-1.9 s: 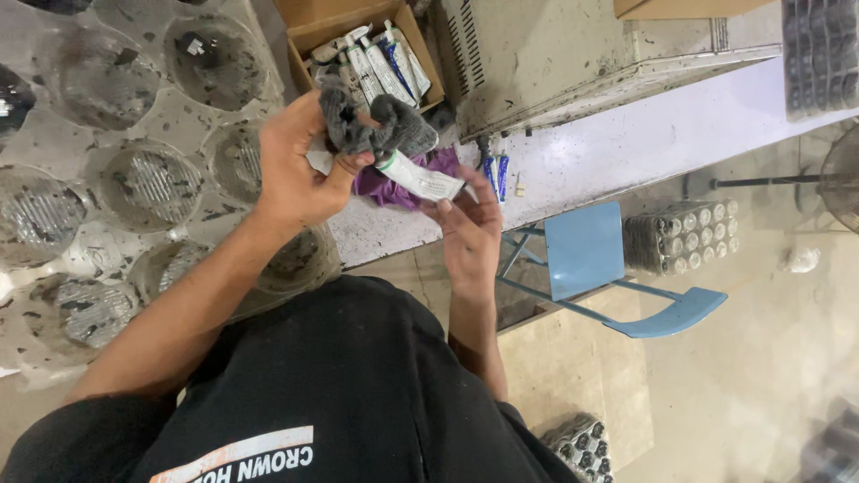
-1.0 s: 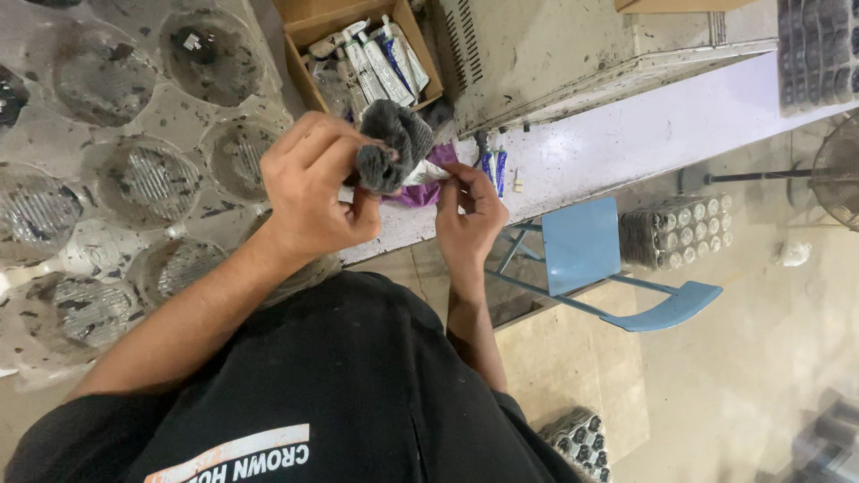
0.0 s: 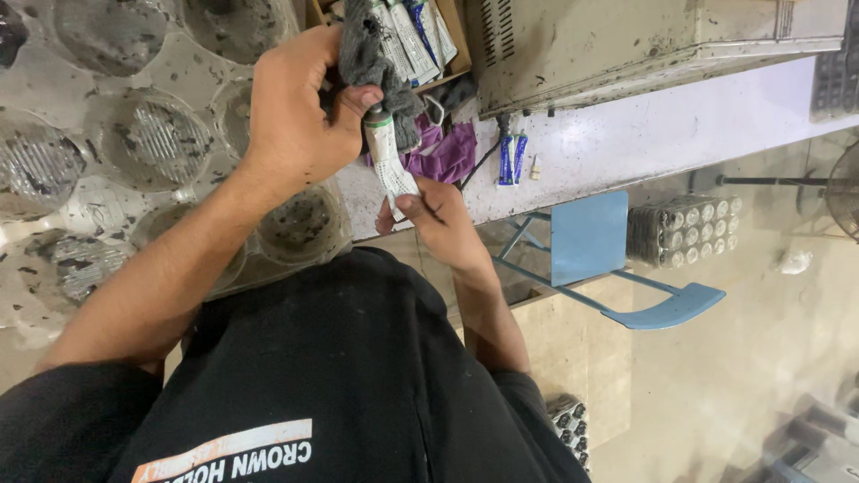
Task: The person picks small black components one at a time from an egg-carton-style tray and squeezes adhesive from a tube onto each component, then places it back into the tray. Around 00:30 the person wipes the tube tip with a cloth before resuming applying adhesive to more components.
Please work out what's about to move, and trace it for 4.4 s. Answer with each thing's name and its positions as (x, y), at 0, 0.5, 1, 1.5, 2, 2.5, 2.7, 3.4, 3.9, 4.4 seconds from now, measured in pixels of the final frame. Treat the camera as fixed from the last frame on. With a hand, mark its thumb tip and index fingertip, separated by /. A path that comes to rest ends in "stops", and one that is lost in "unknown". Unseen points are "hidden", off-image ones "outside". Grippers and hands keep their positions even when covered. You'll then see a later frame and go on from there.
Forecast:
white and blue adhesive tube: (388, 161) (384, 162) (380, 158) (377, 176) (357, 173) (359, 168) (361, 168) (360, 167) (366, 175) (376, 174)
gray cloth: (372, 70) (366, 72) (360, 73) (360, 94) (330, 84) (330, 84) (332, 84) (329, 84) (349, 95) (357, 100)
left hand: (365, 85)/(361, 68) (365, 88)/(356, 69) (356, 95)/(349, 75) (357, 118)/(351, 89) (322, 104)/(322, 85) (331, 108)/(316, 81) (334, 108)/(316, 86) (328, 106)/(316, 80) (337, 121)/(327, 103) (350, 125)/(342, 103)
right hand: (398, 196)/(388, 210) (392, 201)/(386, 202) (394, 195)/(378, 185) (379, 210)/(371, 213) (381, 193)/(358, 210) (357, 204)/(357, 202) (357, 197)/(355, 198) (371, 184)/(355, 191) (364, 204)/(356, 200) (379, 194)/(367, 202)

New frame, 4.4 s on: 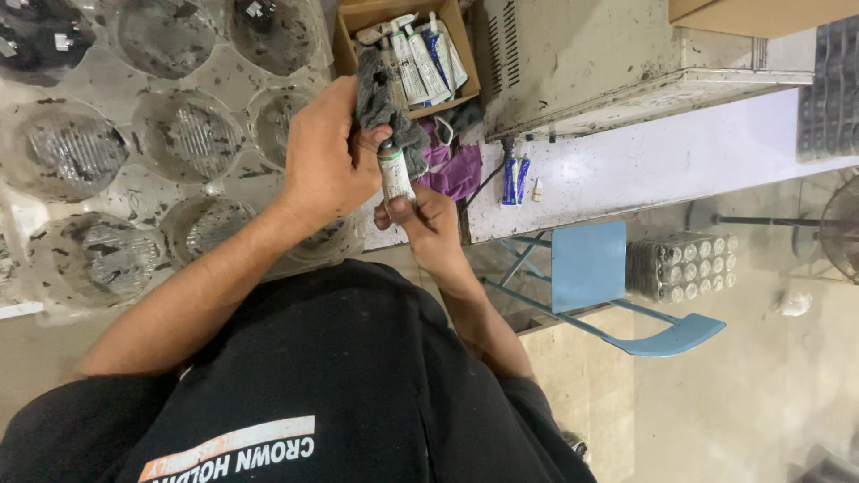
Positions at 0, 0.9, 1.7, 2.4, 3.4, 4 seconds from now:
white and blue adhesive tube: (395, 176) (391, 185) (396, 198) (391, 208) (424, 165) (466, 185)
gray cloth: (384, 105) (384, 115) (390, 136) (370, 127) (391, 121) (434, 137)
left hand: (376, 127)/(371, 106) (376, 132)/(374, 119) (381, 144)/(381, 139) (362, 112)/(365, 117) (385, 134)/(382, 120) (439, 143)/(437, 142)
right hand: (394, 197)/(383, 205) (387, 211)/(377, 211) (393, 219)/(389, 232) (402, 295)/(415, 227) (426, 188)/(447, 161) (487, 203)/(477, 184)

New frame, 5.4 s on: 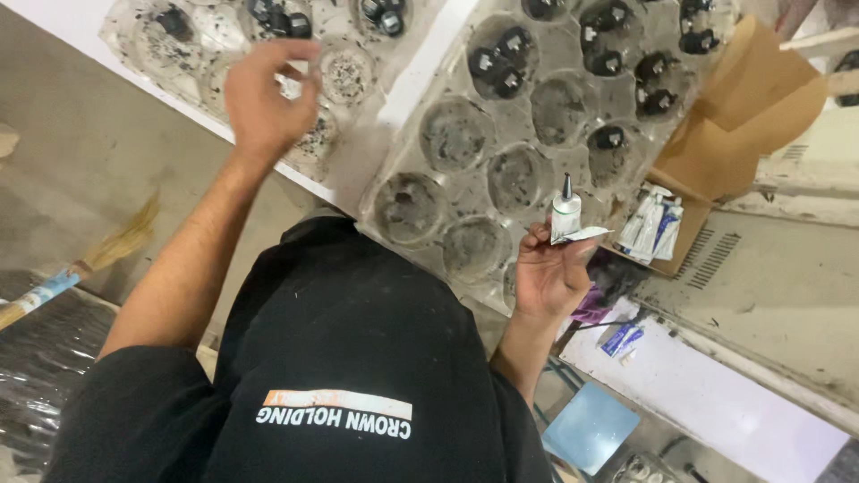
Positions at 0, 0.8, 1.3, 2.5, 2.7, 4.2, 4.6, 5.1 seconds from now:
white and blue adhesive tube: (566, 217) (471, 154) (532, 194) (609, 288) (610, 287) (602, 301) (603, 305) (621, 324)
small black component: (173, 23) (165, 27) outside (598, 227) (598, 227) (599, 225) (591, 221) (583, 198)
left hand: (309, 77)/(311, 52) (190, 33)/(183, 28) (395, 60)/outside (563, 224)/(589, 214) (563, 225)/(588, 218) (572, 238)/(609, 198) (567, 237)/(602, 195) (562, 214)/(581, 176)
right hand: (594, 247)/(569, 218) (489, 182)/(485, 142) (535, 239)/(565, 193) (593, 300)/(637, 300) (595, 299)/(639, 300) (603, 318)/(637, 316) (600, 314)/(634, 323) (614, 333)/(649, 341)

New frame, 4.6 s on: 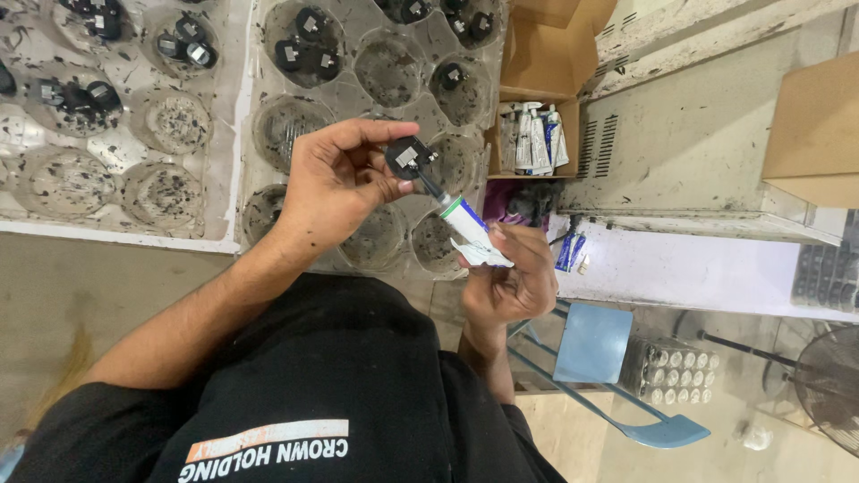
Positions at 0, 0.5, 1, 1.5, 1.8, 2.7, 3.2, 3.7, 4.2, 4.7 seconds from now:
white and blue adhesive tube: (470, 229) (496, 239) (560, 269) (538, 235) (489, 198) (476, 203) (494, 208) (483, 192) (470, 189) (467, 190)
small black component: (407, 157) (412, 141) (473, 109) stops
small black component: (75, 97) (75, 97) (75, 97) (75, 97) (88, 97) (134, 98) (418, 110) (426, 115) (415, 119) (410, 118)
left hand: (408, 182)/(414, 130) (408, 164)/(408, 121) (461, 117)/(474, 102) (427, 104)/(434, 75) (96, 97)/(86, 67) (112, 75)/(119, 70) (427, 140)/(439, 73) (417, 140)/(436, 87) (415, 146)/(428, 93) (413, 148)/(420, 94)
right hand: (476, 239)/(497, 233) (495, 251)/(525, 243) (568, 296)/(583, 280) (553, 263)/(570, 244) (513, 219)/(517, 197) (498, 222)/(502, 202) (497, 230)/(526, 210) (481, 205)/(511, 193) (470, 203)/(498, 195) (472, 203)/(494, 193)

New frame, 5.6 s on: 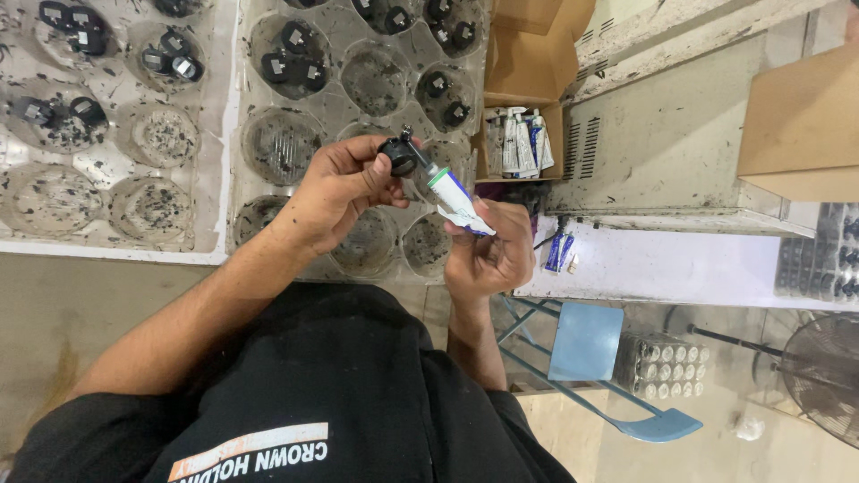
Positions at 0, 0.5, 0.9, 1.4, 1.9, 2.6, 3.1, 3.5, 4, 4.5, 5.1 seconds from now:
white and blue adhesive tube: (454, 197) (497, 199) (492, 216) (455, 199) (433, 203) (445, 175) (452, 205) (437, 197) (437, 198) (446, 196) (446, 197)
small black component: (397, 156) (364, 70) (373, 62) stops
small black component: (34, 111) (34, 111) (34, 111) (28, 111) (24, 111) (278, 76) (382, 121) (370, 126) (368, 125) (386, 147) (383, 150)
left hand: (385, 160)/(412, 147) (374, 92)/(362, 58) (364, 63)/(375, 43) (68, 90)/(50, 71) (33, 119)/(30, 94) (304, 105)/(282, 59) (380, 149)/(391, 91) (379, 154)/(387, 101) (381, 156)/(384, 101) (384, 168)/(397, 137) (374, 158)/(404, 145)
right hand: (457, 211)/(480, 202) (500, 214)/(523, 205) (494, 235)/(517, 225) (460, 215)/(479, 201) (440, 223)/(462, 206) (447, 203)/(475, 182) (455, 220)/(480, 209) (448, 210)/(464, 205) (441, 212)/(464, 206) (448, 210)/(476, 204) (443, 211)/(472, 202)

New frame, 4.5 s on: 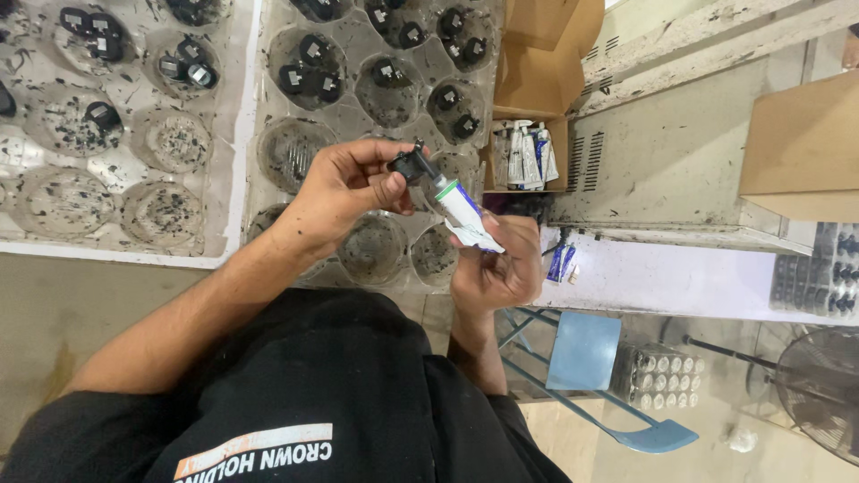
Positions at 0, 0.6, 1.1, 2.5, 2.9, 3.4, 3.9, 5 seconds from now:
white and blue adhesive tube: (462, 211) (461, 212) (514, 225) (454, 201) (450, 196) (449, 217) (443, 209) (453, 211)
small black component: (409, 165) (406, 168) (394, 93) (397, 110) stops
small black component: (102, 115) (102, 115) (102, 115) (92, 111) (226, 92) (380, 142) (386, 146) (397, 170)
left hand: (401, 182)/(415, 153) (393, 173)/(421, 160) (380, 108)/(390, 79) (113, 117)/(92, 89) (239, 108)/(200, 90) (381, 165)/(391, 112) (384, 172)/(396, 120) (385, 182)/(400, 156)
right hand: (462, 224)/(491, 220) (457, 224)/(487, 218) (509, 242)/(543, 235) (465, 220)/(481, 202) (454, 215)/(482, 199) (457, 232)/(477, 223) (454, 220)/(468, 215) (451, 221)/(481, 218)

